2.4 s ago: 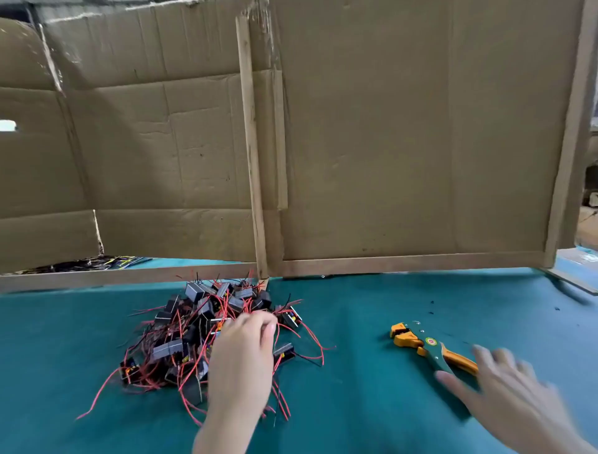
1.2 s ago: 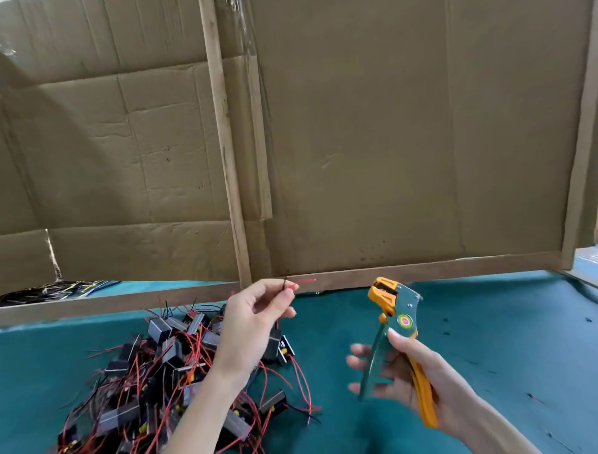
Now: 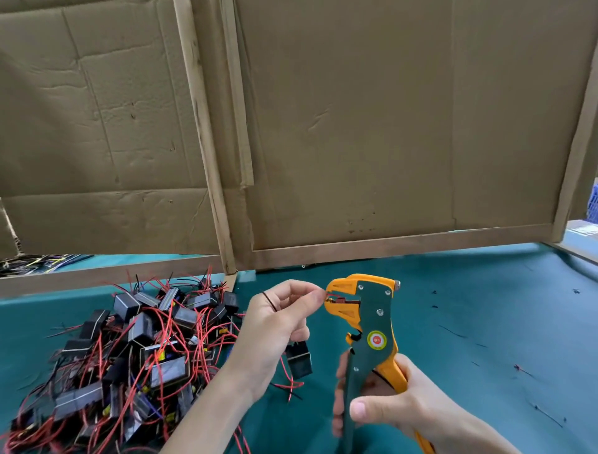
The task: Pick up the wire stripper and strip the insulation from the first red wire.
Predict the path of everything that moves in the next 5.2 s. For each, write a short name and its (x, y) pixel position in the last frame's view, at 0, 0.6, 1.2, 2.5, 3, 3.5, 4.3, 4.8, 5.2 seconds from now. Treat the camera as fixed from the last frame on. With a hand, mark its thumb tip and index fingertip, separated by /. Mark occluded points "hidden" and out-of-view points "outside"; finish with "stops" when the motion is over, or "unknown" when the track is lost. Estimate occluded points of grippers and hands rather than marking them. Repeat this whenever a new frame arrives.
green and orange wire stripper: (374, 350) (374, 351) (377, 353) (385, 337) (376, 346) (373, 351) (372, 354) (386, 346) (396, 336)
black component with red and black wires: (298, 360) (287, 363) (282, 366) (301, 356) (293, 362) hidden hidden hidden (283, 341)
left hand: (325, 294)/(328, 298) (319, 294)/(322, 304) (326, 302)/(322, 309) (314, 318)/(311, 308) (310, 293)/(321, 272) (320, 298)/(329, 297) (322, 303)/(326, 308) (319, 304)/(327, 306) (292, 289)/(297, 289)
right hand: (337, 402)/(333, 370) (339, 401)/(335, 372) (337, 397)/(341, 381) (351, 385)/(338, 368) (340, 393)/(332, 380) (342, 404)/(331, 387) (337, 399)/(335, 390) (337, 390)/(361, 413) (357, 373)/(347, 359)

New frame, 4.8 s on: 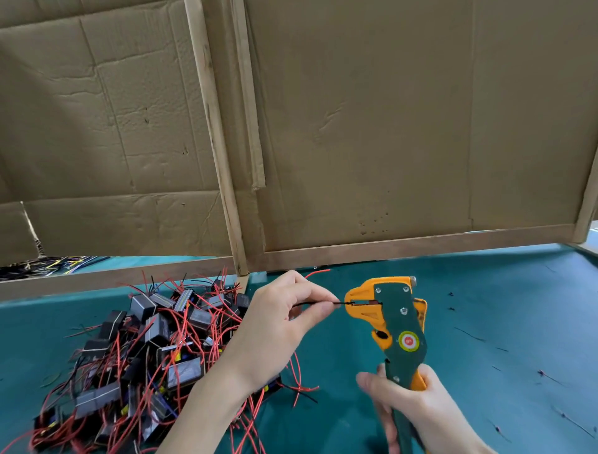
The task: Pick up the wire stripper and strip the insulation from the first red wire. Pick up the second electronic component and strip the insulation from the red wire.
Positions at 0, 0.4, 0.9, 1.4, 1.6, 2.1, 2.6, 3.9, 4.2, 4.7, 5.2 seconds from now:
green and orange wire stripper: (404, 349) (414, 339) (390, 355) (397, 360) (396, 354) (394, 354) (391, 351) (398, 344) (394, 349) (387, 359) (386, 363)
black component with red and black wires: hidden (298, 343) (370, 330) (434, 319) (459, 314) stops
black component with red and black wires: hidden hidden (282, 324) (282, 324) (282, 324) (282, 325) (292, 322) (326, 299) (308, 328) (306, 335) (303, 341)
left hand: (335, 306)/(343, 309) (306, 291)/(312, 291) (385, 209)/(392, 211) (461, 301)/(468, 299) (372, 278)/(394, 268) (275, 305)/(277, 317) (287, 298)/(288, 299) (322, 270)/(319, 264) (325, 295)/(331, 299) (331, 302)/(333, 310) (335, 310)/(335, 320)
right hand: (354, 394)/(379, 418) (375, 377)/(364, 362) (370, 404)/(352, 396) outside (361, 396)/(347, 395) (372, 399)/(358, 385) (372, 398)/(353, 389) (374, 393)/(355, 379) (364, 402)/(350, 390) (355, 415)/(347, 400) (350, 414)/(347, 400)

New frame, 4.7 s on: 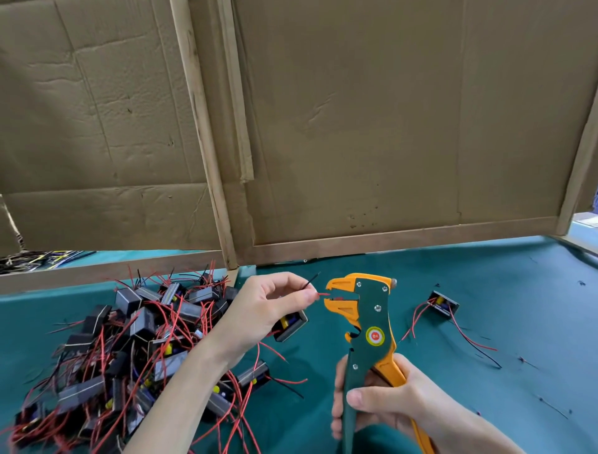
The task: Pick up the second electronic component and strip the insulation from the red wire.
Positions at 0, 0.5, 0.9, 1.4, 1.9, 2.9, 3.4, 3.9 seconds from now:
green and orange wire stripper: (372, 348) (371, 352) (375, 353) (383, 341) (385, 337) (378, 345) (374, 354) (373, 358)
black component with red and black wires: (290, 325) (287, 331) (286, 331) (307, 330) (294, 316) (290, 335) (278, 336) (272, 339)
left hand: (318, 293)/(319, 301) (321, 300)/(322, 310) (320, 303)/(318, 311) (315, 295)/(320, 295) (303, 285)/(310, 282) (321, 298)/(319, 309) (314, 305)/(311, 313) (313, 310)/(312, 321)
right hand: (340, 403)/(333, 389) (334, 402)/(332, 389) (337, 409)/(347, 403) (344, 392)/(338, 385) (352, 387)/(340, 378) (341, 390)/(335, 385) (341, 398)/(334, 393) (335, 404)/(336, 394)

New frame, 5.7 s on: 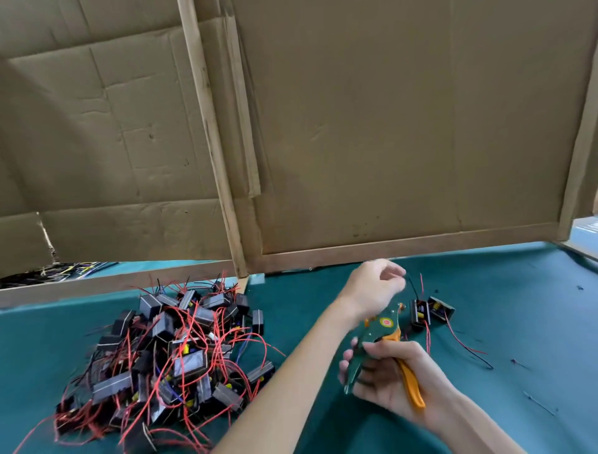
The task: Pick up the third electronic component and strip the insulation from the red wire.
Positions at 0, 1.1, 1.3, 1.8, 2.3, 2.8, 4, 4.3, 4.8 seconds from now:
green and orange wire stripper: (384, 337) (397, 333) (396, 332) (394, 333) (378, 336) (367, 341) (360, 355) (361, 360) (371, 342)
black component with red and black wires: (257, 322) (268, 276) (295, 291) (304, 352) (298, 346) (292, 338) (276, 353) (272, 357) (294, 368)
left hand: (394, 281)/(396, 276) (272, 277)/(257, 253) (296, 297)/(293, 269) (322, 327)/(309, 316) (330, 311)/(331, 306) (316, 296)/(314, 293) (315, 313)/(313, 321) (310, 320)/(310, 326) (310, 312)/(313, 320)
right hand: (334, 358)/(318, 353) (370, 349)/(357, 340) (370, 348)/(357, 340) (365, 352)/(354, 345) (351, 376)/(339, 362) (343, 392)/(330, 380) (331, 399)/(327, 389) (331, 411)/(334, 395) (335, 386)/(354, 403)

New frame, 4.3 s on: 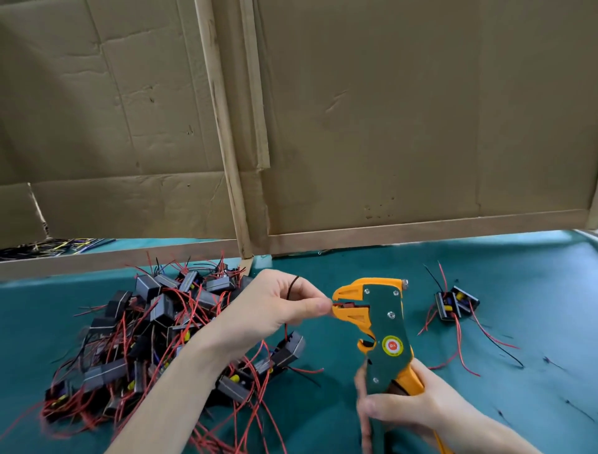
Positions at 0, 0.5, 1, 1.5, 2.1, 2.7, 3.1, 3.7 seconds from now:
green and orange wire stripper: (389, 356) (400, 335) (402, 333) (394, 342) (389, 347) (388, 353) (387, 357) (388, 358)
black component with red and black wires: (289, 349) (310, 361) (320, 365) (297, 352) (297, 343) (296, 341) (291, 343) (290, 348)
left hand: (332, 308)/(330, 315) (327, 299)/(330, 308) (331, 307)/(332, 308) (333, 291)/(340, 292) (335, 292)/(335, 299) (334, 300)/(333, 308) (332, 304)/(332, 312) (329, 304)/(330, 314)
right hand: (357, 413)/(355, 392) (360, 384)/(378, 402) (370, 384)/(356, 370) (362, 394)/(352, 385) (354, 402)/(348, 393) (353, 398)/(350, 393) (358, 405)/(354, 399) (349, 398)/(368, 406)

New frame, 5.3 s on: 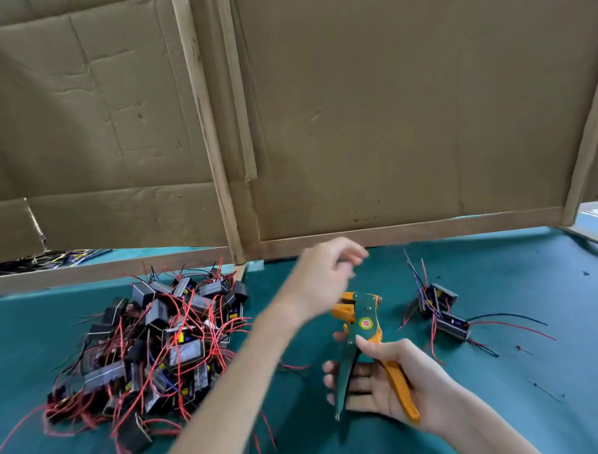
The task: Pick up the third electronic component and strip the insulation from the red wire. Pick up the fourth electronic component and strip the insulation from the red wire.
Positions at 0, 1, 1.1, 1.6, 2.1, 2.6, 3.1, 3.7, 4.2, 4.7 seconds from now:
green and orange wire stripper: (364, 339) (365, 338) (365, 337) (367, 333) (383, 321) (388, 321) (384, 323) (367, 328) (365, 334) (363, 341)
black component with red and black wires: (240, 291) (249, 228) (247, 214) (279, 270) (290, 317) (286, 333) (284, 334) (280, 334) (272, 334) (277, 350)
left hand: (343, 264)/(364, 256) (265, 226)/(249, 221) (257, 218)/(253, 211) (287, 271)/(295, 273) (295, 318)/(297, 321) (299, 331)/(320, 313) (336, 333)/(331, 327) (307, 287)/(310, 284) (314, 288)/(309, 293) (317, 300)/(315, 306)
right hand: (353, 363)/(322, 348) (351, 349)/(327, 342) (351, 349)/(326, 342) (353, 345)/(327, 338) (366, 333)/(346, 322) (371, 331)/(352, 320) (369, 335)/(347, 325) (349, 363)/(330, 331) (340, 378)/(328, 338) (337, 390)/(330, 363)

